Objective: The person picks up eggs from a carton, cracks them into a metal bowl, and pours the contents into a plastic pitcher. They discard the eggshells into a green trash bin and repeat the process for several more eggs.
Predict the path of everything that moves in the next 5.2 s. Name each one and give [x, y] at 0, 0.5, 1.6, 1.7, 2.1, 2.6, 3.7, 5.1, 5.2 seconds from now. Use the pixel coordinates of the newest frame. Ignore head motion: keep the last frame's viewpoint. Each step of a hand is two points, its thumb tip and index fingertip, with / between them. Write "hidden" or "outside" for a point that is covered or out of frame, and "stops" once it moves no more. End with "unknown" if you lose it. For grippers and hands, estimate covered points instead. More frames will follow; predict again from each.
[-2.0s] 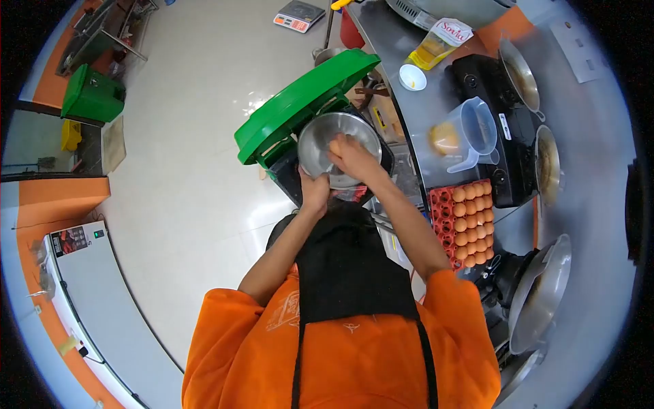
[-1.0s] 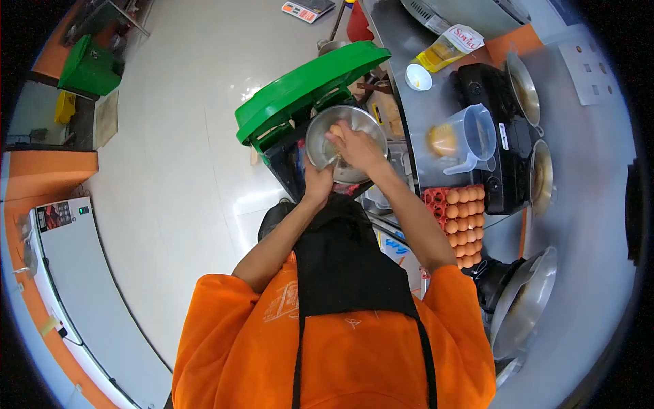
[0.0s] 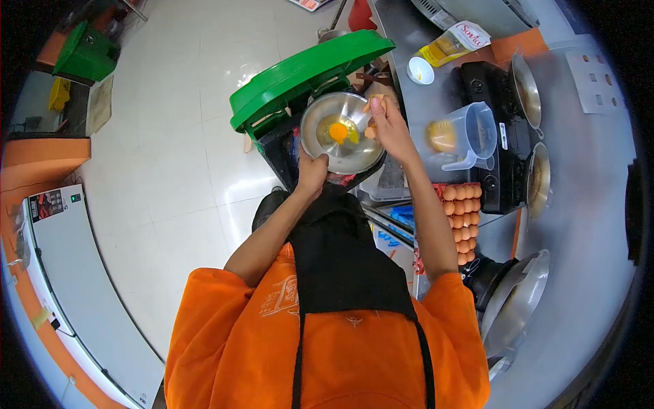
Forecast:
stainless steel bowl: [342, 133] [337, 130] [334, 138] [331, 136] [324, 132] [329, 136] [327, 134] [322, 133] [316, 133]
brown egg: [373, 115] [376, 116] [466, 96] [454, 107] hidden hidden hidden hidden hidden
left hand: [328, 159]/[314, 135] [323, 156]/[309, 133] [312, 167]/[302, 150] [310, 166]/[300, 149] [307, 161]/[290, 141] [313, 165]/[297, 142] [311, 161]/[292, 139] [304, 161]/[289, 140] [300, 162]/[285, 141]
right hand: [374, 102]/[368, 110] [380, 97]/[369, 111] [491, 95]/[448, 72] [466, 101]/[437, 91] [384, 134]/[386, 121] [352, 149]/[347, 139] [354, 169]/[350, 166] [382, 141]/[385, 138] [394, 130]/[397, 129]

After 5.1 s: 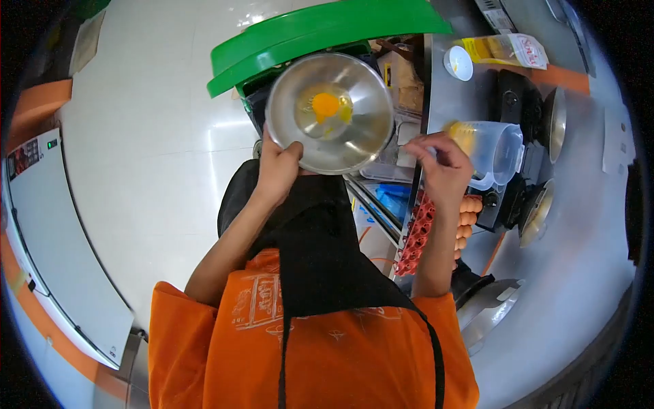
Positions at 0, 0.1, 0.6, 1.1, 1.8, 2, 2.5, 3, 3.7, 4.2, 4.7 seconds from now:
stainless steel bowl: [330, 113] [323, 112] [341, 106] [522, 110] [542, 182] [538, 183] [517, 106] [380, 115] [352, 125] [355, 134] [358, 133]
brown egg: hidden hidden [448, 274] [448, 274] [443, 276] [438, 282] [479, 276] [449, 182] [354, 122] [352, 125] [460, 128]
left hand: [300, 148]/[285, 114] [294, 148]/[279, 114] [314, 134]/[305, 108] [500, 110]/[507, 81] [540, 157]/[567, 163] [532, 152]/[562, 167] [491, 110]/[479, 94] [350, 151]/[356, 135] [326, 151]/[319, 120] [328, 159]/[322, 123] [330, 155]/[323, 121]
right hand: [409, 150]/[413, 147] [424, 136]/[427, 135] [341, 161]/[343, 159] [424, 261]/[423, 263] [436, 268]/[435, 272] [440, 277]/[438, 275] [484, 266]/[482, 265] [444, 166]/[451, 168] [337, 120]/[352, 111] [339, 121]/[354, 116] [438, 120]/[451, 105]

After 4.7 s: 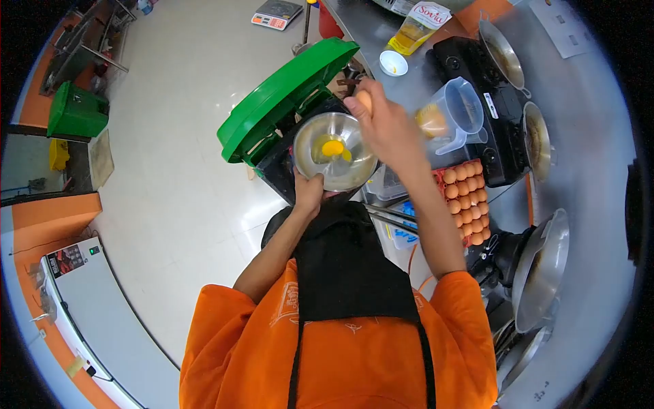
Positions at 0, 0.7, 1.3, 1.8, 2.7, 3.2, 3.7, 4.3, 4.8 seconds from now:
stainless steel bowl: [335, 152] [349, 121] [473, 63] [487, 80] [322, 124] [317, 134] [331, 142] [328, 141] [320, 139]
brown egg: [467, 229] [467, 229] [467, 229] [477, 236] [392, 126] [356, 117] [323, 140] [347, 101] [402, 114]
left hand: [322, 176]/[309, 155] [332, 146]/[322, 122] [447, 60]/[456, 33] [459, 79]/[471, 50] [311, 152]/[309, 140] [310, 159]/[303, 146] [319, 164]/[304, 149] [315, 166]/[299, 149] [309, 164]/[295, 147]
right hand: [345, 106]/[356, 94] [354, 185]/[354, 178] [457, 231]/[469, 236] [485, 235]/[484, 229] [377, 116]/[388, 112] [342, 120]/[352, 110] [313, 146]/[324, 129] [328, 111]/[340, 91] [390, 106]/[388, 107]

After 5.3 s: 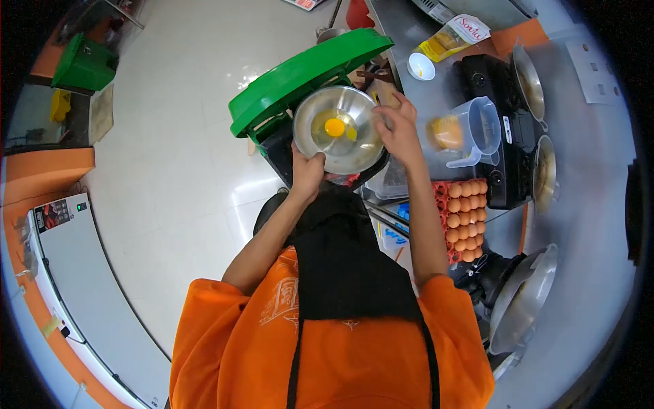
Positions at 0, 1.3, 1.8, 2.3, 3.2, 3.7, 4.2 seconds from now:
right hand: [377, 121]/[379, 110] [360, 136]/[360, 133] [370, 128]/[370, 121] [359, 126]/[365, 110] [361, 121]/[366, 106] [365, 108]/[370, 101] [388, 102]/[390, 96]

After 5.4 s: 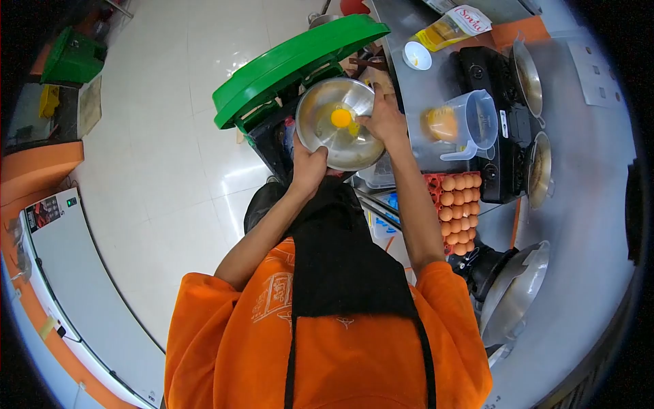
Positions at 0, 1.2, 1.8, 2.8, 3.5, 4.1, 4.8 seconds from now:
stainless steel bowl: [341, 124] [335, 121] [334, 121] hidden [321, 123] [344, 112] [516, 92]
right hand: [360, 120]/[378, 85] [353, 116]/[373, 83] [349, 115]/[372, 82] [356, 106]/[371, 85] [387, 99]/[388, 98] [347, 212]/[345, 202] [381, 269]/[381, 264]

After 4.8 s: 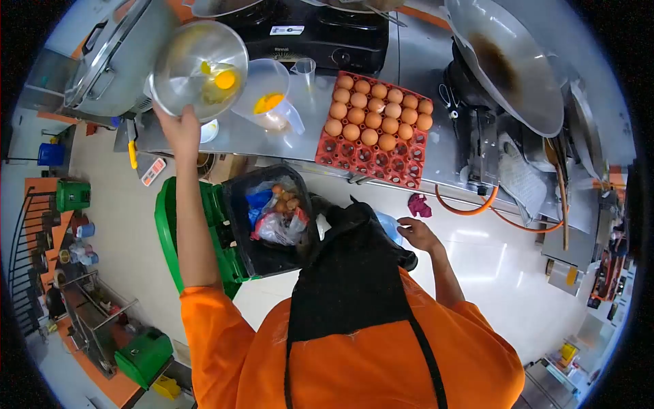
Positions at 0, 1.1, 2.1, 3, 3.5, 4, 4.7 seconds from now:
stainless steel bowl: [199, 72] [202, 149] [246, 206] [250, 206] [244, 213] [242, 212] [247, 206]
left hand: [185, 108]/[159, 86] [211, 187]/[207, 171] [254, 240]/[252, 226] [257, 240]/[255, 226] [254, 246]/[249, 232] [250, 244]/[250, 231] [254, 240]/[253, 226]
right hand: [399, 230]/[399, 223] [385, 159]/[392, 145] [405, 150]/[410, 135] [373, 175]/[388, 149] [334, 172]/[340, 142] [371, 156]/[388, 136] [380, 149]/[390, 133]

